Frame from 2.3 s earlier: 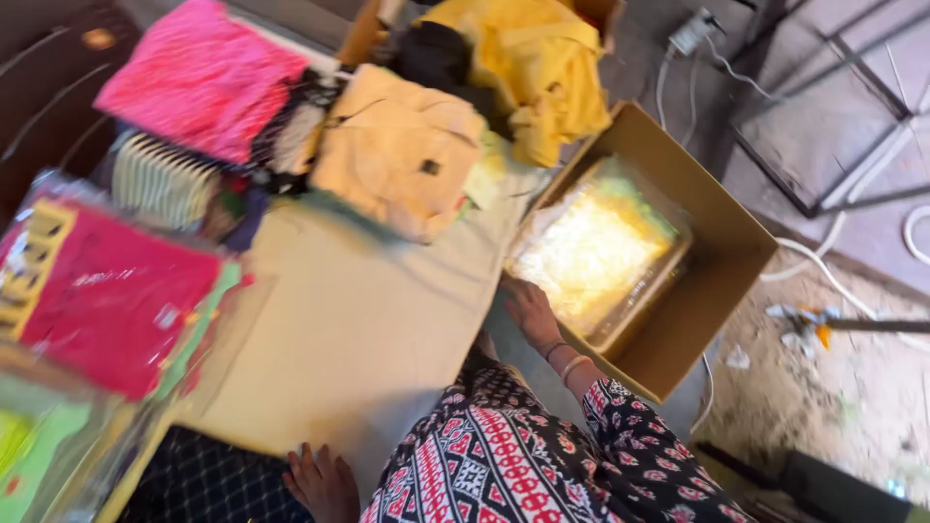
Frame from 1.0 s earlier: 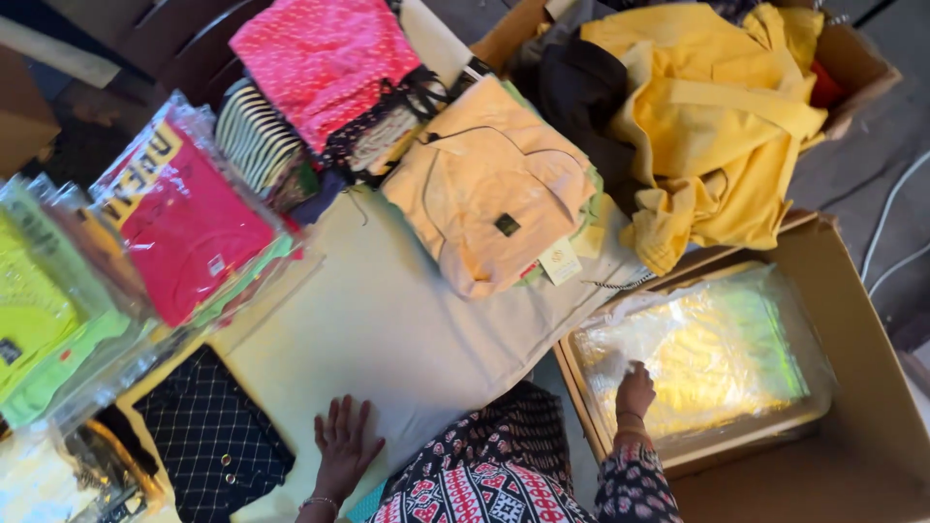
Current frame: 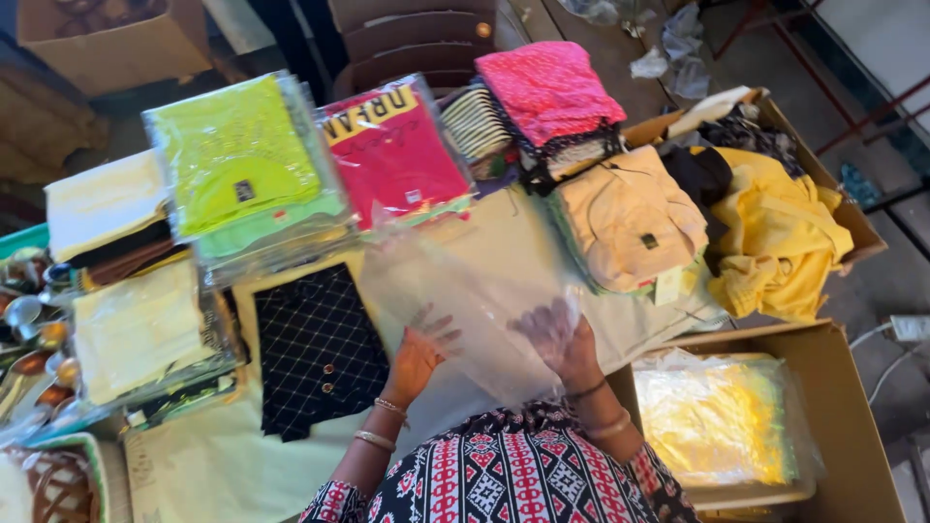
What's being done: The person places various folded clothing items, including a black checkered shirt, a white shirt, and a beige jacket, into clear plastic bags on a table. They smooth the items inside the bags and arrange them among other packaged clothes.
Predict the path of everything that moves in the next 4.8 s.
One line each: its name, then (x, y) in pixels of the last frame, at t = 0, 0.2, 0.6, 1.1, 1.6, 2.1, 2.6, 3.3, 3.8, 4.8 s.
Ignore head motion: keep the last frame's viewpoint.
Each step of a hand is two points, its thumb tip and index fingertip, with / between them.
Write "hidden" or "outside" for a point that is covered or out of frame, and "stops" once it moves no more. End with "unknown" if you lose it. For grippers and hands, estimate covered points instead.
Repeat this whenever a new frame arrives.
black checkered garment: (320, 349) (320, 349) (320, 349) (320, 349) (320, 349) (320, 349) (302, 345) (310, 330) (315, 326) (527, 332)
clear plastic bag: (468, 305) (426, 304) (430, 304) (424, 295) (422, 305) (409, 304) (403, 290) (403, 290) (403, 290) (427, 303)
left hand: (409, 322)/(432, 305) (348, 330)/(383, 308) (363, 324)/(366, 314) (389, 309)/(362, 295) (389, 322)/(380, 292) (359, 332)/(341, 303) (285, 371)/(228, 373) (306, 359)/(286, 327) (339, 359)/(327, 334) (435, 366)/(431, 340)
right hand: (571, 318)/(558, 323) (529, 298)/(519, 295) (530, 309)/(503, 303) (493, 319)/(492, 319) (493, 324)/(494, 309) (421, 317)/(421, 283) (373, 331)/(361, 318) (334, 335)/(313, 304) (312, 328)/(326, 284) (528, 337)/(512, 314)

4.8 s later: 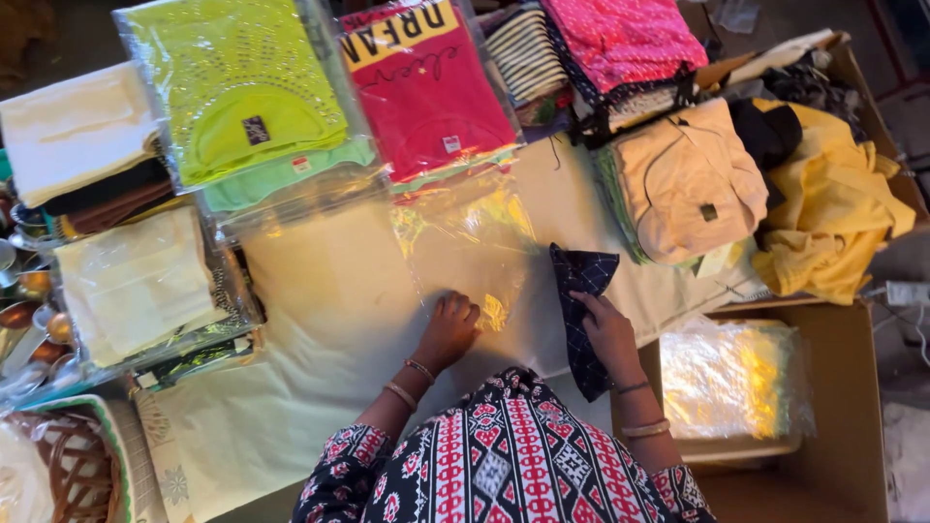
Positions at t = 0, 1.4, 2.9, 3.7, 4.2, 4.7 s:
black checkered garment: (584, 312) (545, 352) (498, 264) (505, 279) (498, 263) (499, 263)
clear plastic bag: (472, 269) (476, 261) (491, 254) (501, 271) (497, 264) (501, 263)
left hand: (479, 338)/(476, 310) (492, 290)/(495, 285) (497, 342)/(513, 313) (484, 355)/(492, 328) (466, 361)/(475, 341) (460, 360)/(469, 344)
right hand: (587, 319)/(572, 294) (558, 395)/(546, 372) (524, 280)/(518, 256) (481, 334)/(477, 298) (466, 311)/(468, 273) (555, 351)/(565, 326)

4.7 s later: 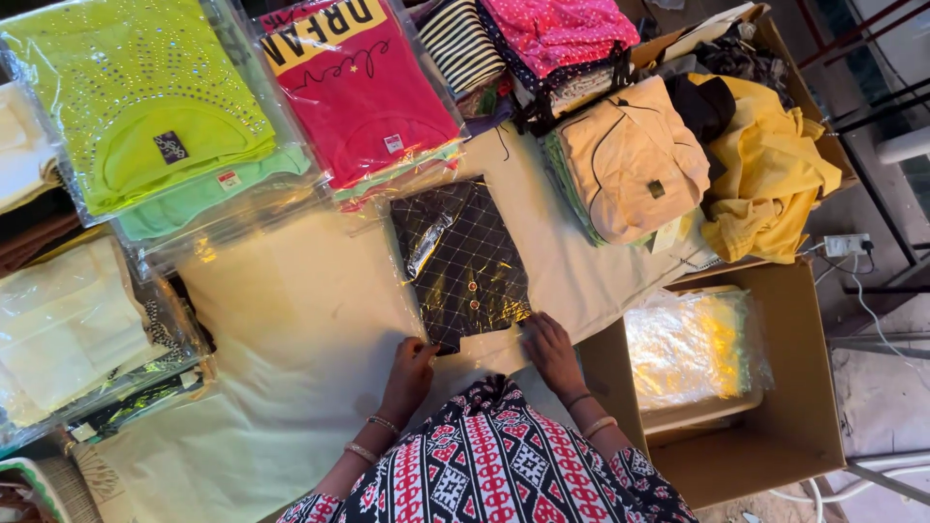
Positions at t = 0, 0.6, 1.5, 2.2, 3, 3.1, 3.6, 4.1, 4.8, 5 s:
black checkered garment: (459, 261) (465, 265) (474, 265) (472, 266) (472, 272) (470, 273) (480, 294) (462, 71) outside outside
clear plastic bag: (459, 261) (464, 264) (470, 264) (469, 264) (468, 270) (467, 270) (478, 292) (455, 100) (360, 22) (364, 20)
left hand: (428, 364)/(435, 347) (428, 355)/(434, 326) (439, 354)/(437, 349) (431, 343)/(432, 334) (439, 348)/(421, 306) (436, 349)/(415, 303) (438, 366)/(434, 308) (403, 223)/(396, 136) (414, 149)/(393, 115) (411, 144)/(394, 104)
right hand: (522, 343)/(529, 318) (532, 315)/(543, 287) (522, 353)/(512, 317) (511, 315)/(519, 295) (512, 323)/(530, 273) (514, 318)/(529, 280) (528, 333)/(531, 288) (528, 168)/(521, 99) (433, 120)/(437, 71) (450, 120)/(446, 76)

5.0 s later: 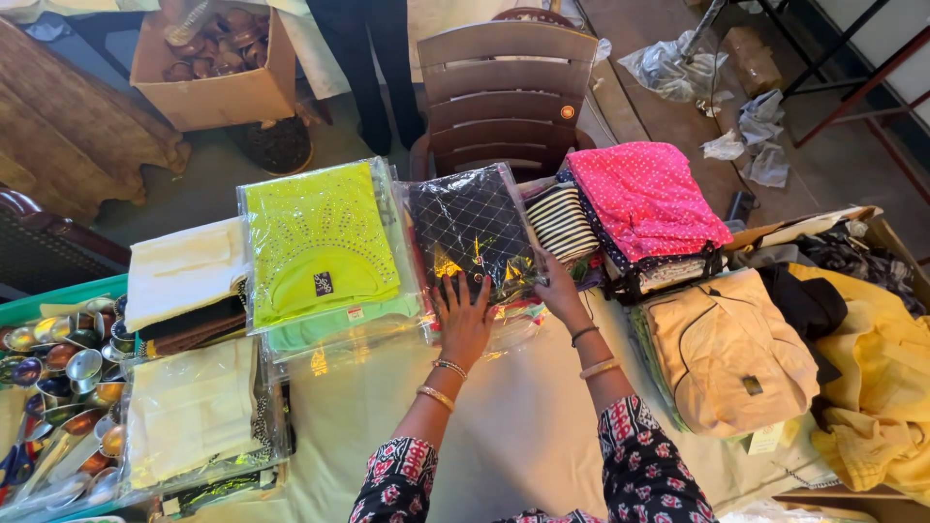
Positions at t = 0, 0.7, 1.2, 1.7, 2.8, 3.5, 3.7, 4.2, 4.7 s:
black checkered garment: (471, 235) (437, 243) (430, 266) stops
clear plastic bag: (471, 235) (451, 239) (445, 244) (445, 244) hidden hidden hidden hidden hidden
packaged lime green shirt: (320, 243) (320, 243) (315, 243) (385, 230) (468, 241) (460, 239) (484, 253) stops
left hand: (494, 308)/(485, 274) (480, 327)/(475, 291) (277, 289)/(246, 292) (358, 278)/(317, 257) (463, 211)/(437, 187) (500, 294)/(490, 273) (494, 414)/(488, 383) (498, 516)/(491, 474) outside/(494, 488)
right hand: (534, 286)/(536, 248) (477, 285)/(482, 256) (394, 265)/(403, 243) (454, 249)/(455, 235) (481, 283)/(485, 248) (495, 306)/(499, 271) (541, 373)/(546, 346) (595, 497)/(598, 465) outside

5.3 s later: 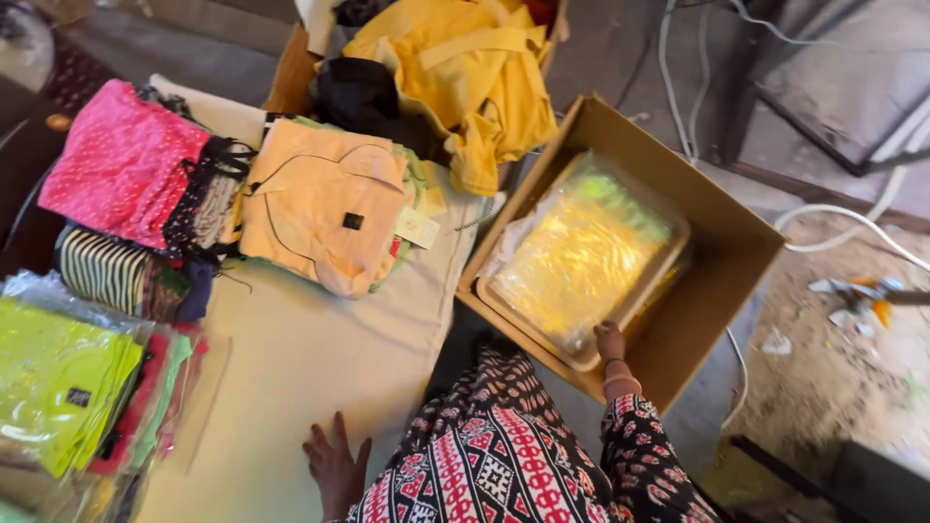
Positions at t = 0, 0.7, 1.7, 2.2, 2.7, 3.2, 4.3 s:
clear plastic bag: (584, 254) (611, 246) (503, 225) (259, 443) (262, 457) (251, 450) (260, 435)
left hand: (371, 439)/(335, 412) (384, 437)/(349, 402) (379, 407)/(359, 391) (292, 467)/(279, 444) (286, 482)/(247, 489) outside outside
right hand: (592, 323)/(601, 318) (599, 300)/(616, 306) (514, 289)/(514, 284) (298, 370)/(288, 357) (315, 403)/(284, 397) (280, 446)/(244, 432) (94, 487)/(63, 459)

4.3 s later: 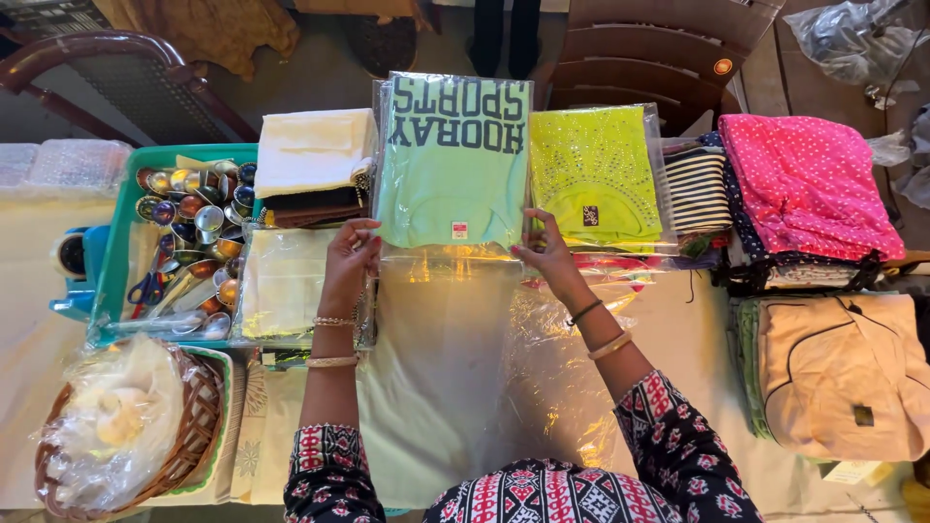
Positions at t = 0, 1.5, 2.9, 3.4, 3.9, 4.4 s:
folded white garment: (314, 151) (314, 151) (325, 155) (323, 138) (369, 297) (561, 359)
left hand: (380, 240)/(375, 224) (447, 227)/(430, 191) (335, 194)/(343, 164) (293, 147)/(290, 130) (358, 293)/(367, 263) (562, 404)/(576, 373)
right hand: (515, 250)/(528, 216) (512, 258)/(514, 247) (548, 382)/(554, 376) (546, 384)/(554, 381) (543, 384)/(553, 377) (626, 398)/(586, 383)

